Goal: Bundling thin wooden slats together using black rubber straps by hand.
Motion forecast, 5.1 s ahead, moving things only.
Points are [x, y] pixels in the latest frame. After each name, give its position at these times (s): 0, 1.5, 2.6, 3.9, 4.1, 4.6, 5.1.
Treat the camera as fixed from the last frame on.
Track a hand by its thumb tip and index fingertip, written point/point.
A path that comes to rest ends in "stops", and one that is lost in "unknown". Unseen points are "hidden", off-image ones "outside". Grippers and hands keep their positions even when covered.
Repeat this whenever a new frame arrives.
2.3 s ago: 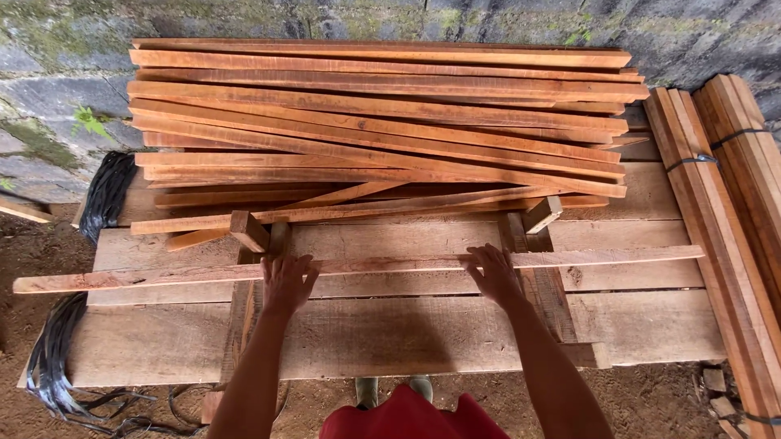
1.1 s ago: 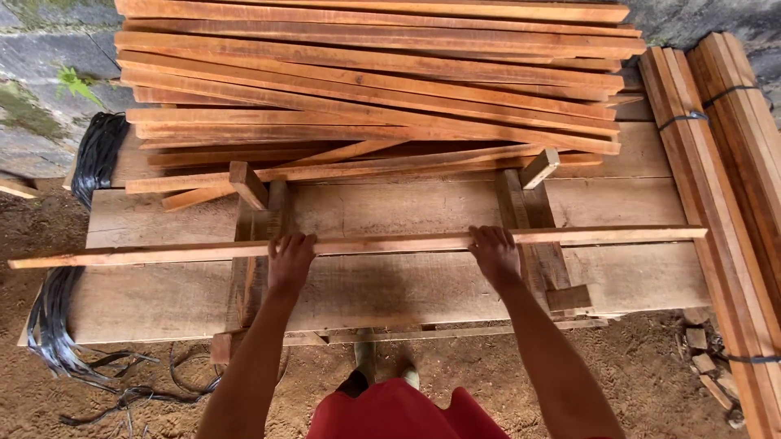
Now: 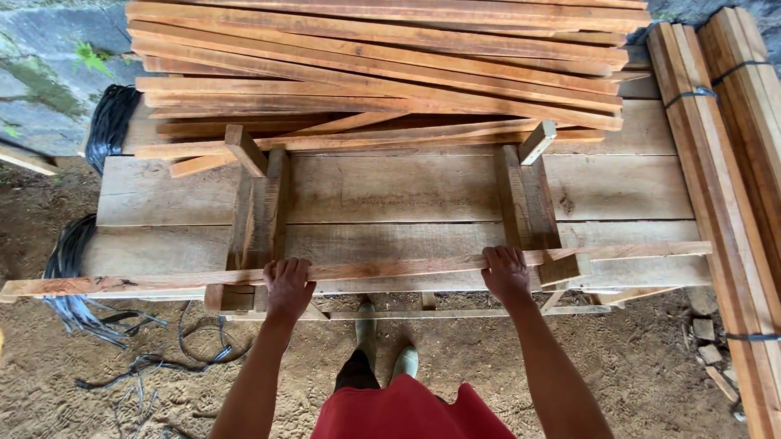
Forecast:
orange-brown wooden slat: [381, 89] [381, 89] [381, 89] [390, 96] [376, 92] [386, 141] [381, 252]
left hand: [315, 282]/[310, 266] [301, 256]/[295, 264] [313, 150]/[313, 131] [298, 96]/[294, 72] [298, 81]/[287, 70] [306, 148]/[292, 126] [304, 268]/[297, 250]
right hand: [484, 265]/[485, 253] [483, 240]/[489, 241] [444, 142]/[446, 119] [471, 113]/[477, 95] [477, 106]/[484, 93] [504, 145]/[500, 132] [473, 260]/[477, 242]

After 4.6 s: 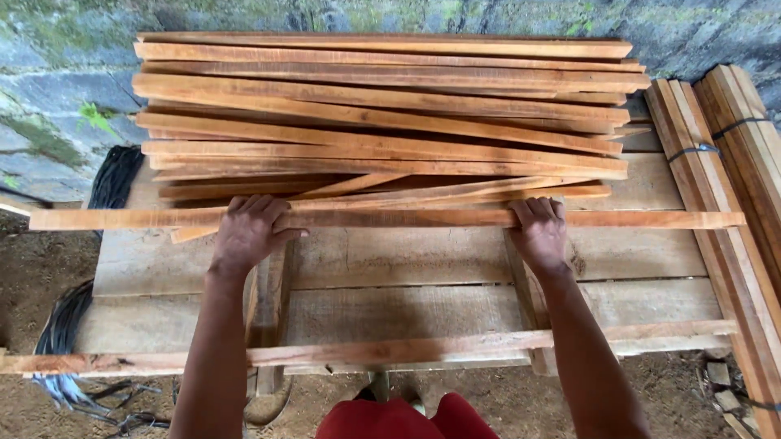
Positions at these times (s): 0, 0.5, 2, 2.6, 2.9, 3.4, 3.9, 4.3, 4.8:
orange-brown wooden slat: [388, 218] [385, 334] [398, 337] [393, 338] stops
left hand: [301, 230]/[286, 209] [300, 352]/[292, 332] [314, 353]/[316, 336] [278, 360]/[278, 344] [278, 363]/[279, 346] [298, 345]/[285, 347] [315, 245]/[310, 240] [311, 179]/[314, 155] [313, 151]/[311, 129]
right hand: [515, 220]/[510, 207] [486, 344]/[489, 323] [504, 343]/[499, 324] [530, 342]/[533, 337] [530, 344]/[534, 342] [522, 338]/[536, 337] [486, 238]/[484, 215] [454, 177]/[451, 146] [455, 160]/[457, 144]

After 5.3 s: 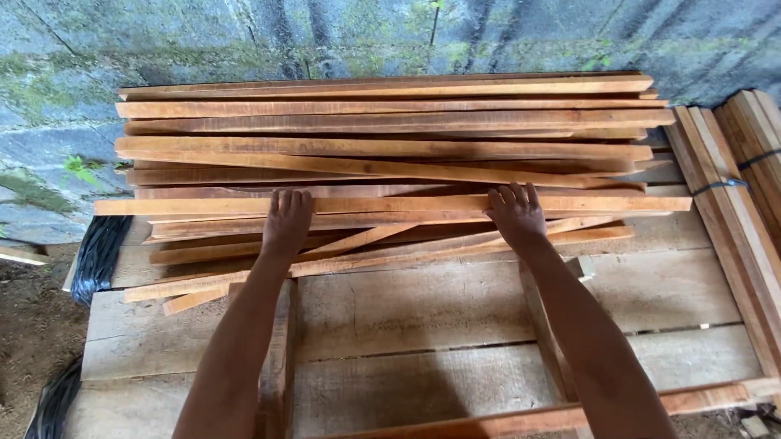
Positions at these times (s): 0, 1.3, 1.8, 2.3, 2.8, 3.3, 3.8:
orange wooden slat: [393, 204] [419, 426] [409, 437] [403, 425] [411, 417] [412, 429] [407, 431]
left hand: [306, 206]/[303, 195] outside/[319, 422] outside/[345, 428] [396, 435]/[392, 417] outside/[306, 425] outside [330, 366]/[320, 354]
right hand: [489, 213]/[491, 192] [530, 421]/[534, 397] outside/[509, 417] outside/[471, 415] [556, 424]/[567, 414] outside/[559, 414] [509, 339]/[513, 312]

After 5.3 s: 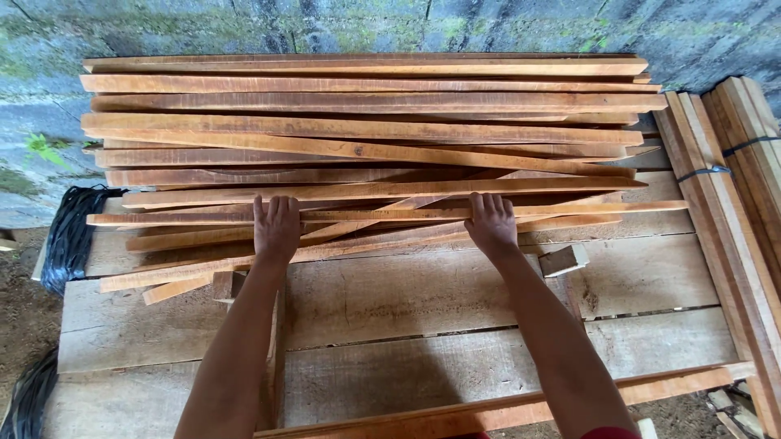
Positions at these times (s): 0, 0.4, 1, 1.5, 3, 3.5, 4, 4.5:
brown wooden slat: [386, 215] [399, 244] [400, 359] [397, 378] [397, 398] [405, 399] [407, 384] [407, 384]
left hand: [298, 221]/[290, 209] [296, 242]/[295, 231] [316, 375]/[297, 359] [331, 390]/[318, 373] [333, 419]/[309, 421] [328, 420]/[319, 430] [330, 292]/[317, 284] [303, 165]/[307, 150]
right hand: [473, 221]/[475, 201] [496, 239]/[499, 235] [476, 363]/[481, 341] [479, 369]/[485, 356] [504, 390]/[510, 379] [498, 381]/[510, 375] [476, 271]/[484, 268] [466, 178]/[471, 153]

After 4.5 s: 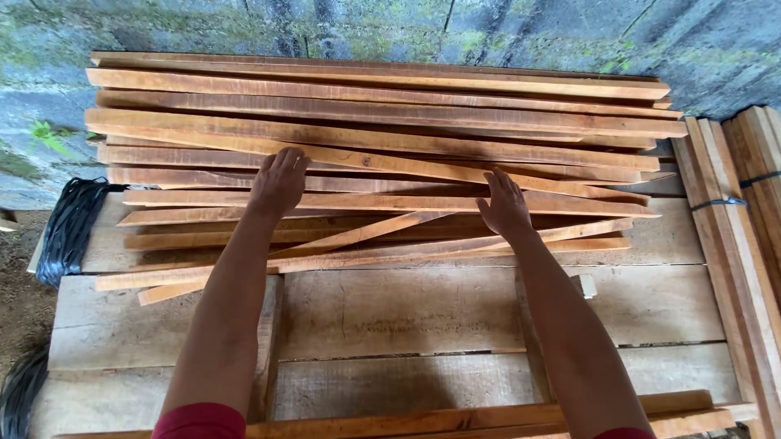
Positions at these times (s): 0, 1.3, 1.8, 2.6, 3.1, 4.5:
orange wooden slat: [372, 139] [388, 183] [394, 284] [387, 428] outside [377, 435]
left hand: [301, 177]/[306, 161] [299, 169]/[297, 169] [307, 293]/[289, 263] outside/[293, 422] outside/[299, 433] [275, 437]/[277, 435]
right hand: [478, 202]/[485, 175] [501, 191]/[506, 175] [504, 297]/[531, 275] [493, 431]/[491, 405] [504, 436]/[493, 425] [525, 418]/[530, 422]

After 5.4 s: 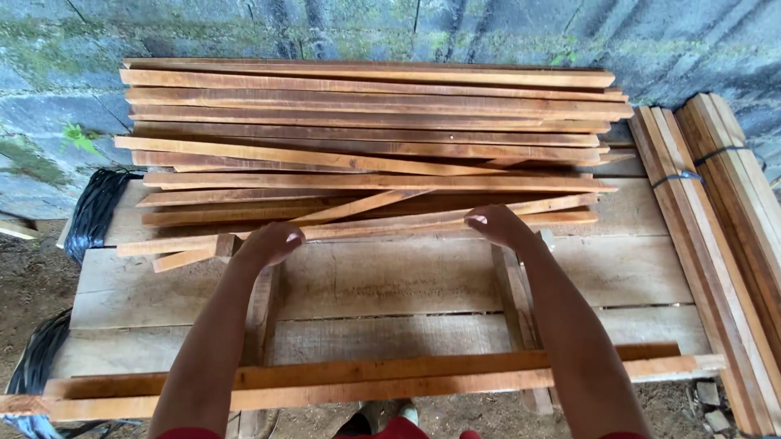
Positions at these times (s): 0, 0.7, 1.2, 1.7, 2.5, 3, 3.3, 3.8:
knotted golden wooden slat: [359, 162] [367, 157] [371, 162] [385, 176] [374, 316] [380, 375] [375, 381] [373, 374]
left hand: [302, 239]/[302, 240] [313, 173]/[312, 148] [309, 167]/[303, 165] [299, 177]/[295, 175] [297, 317]/[287, 297] [304, 379]/[291, 360] [301, 382]/[292, 363] [293, 375]/[285, 362]
right hand: [465, 221]/[466, 219] [448, 174]/[453, 162] [451, 177]/[459, 161] [473, 183]/[480, 168] [479, 321]/[494, 305] [477, 368]/[482, 347] [474, 376]/[477, 353] [481, 368]/[487, 352]

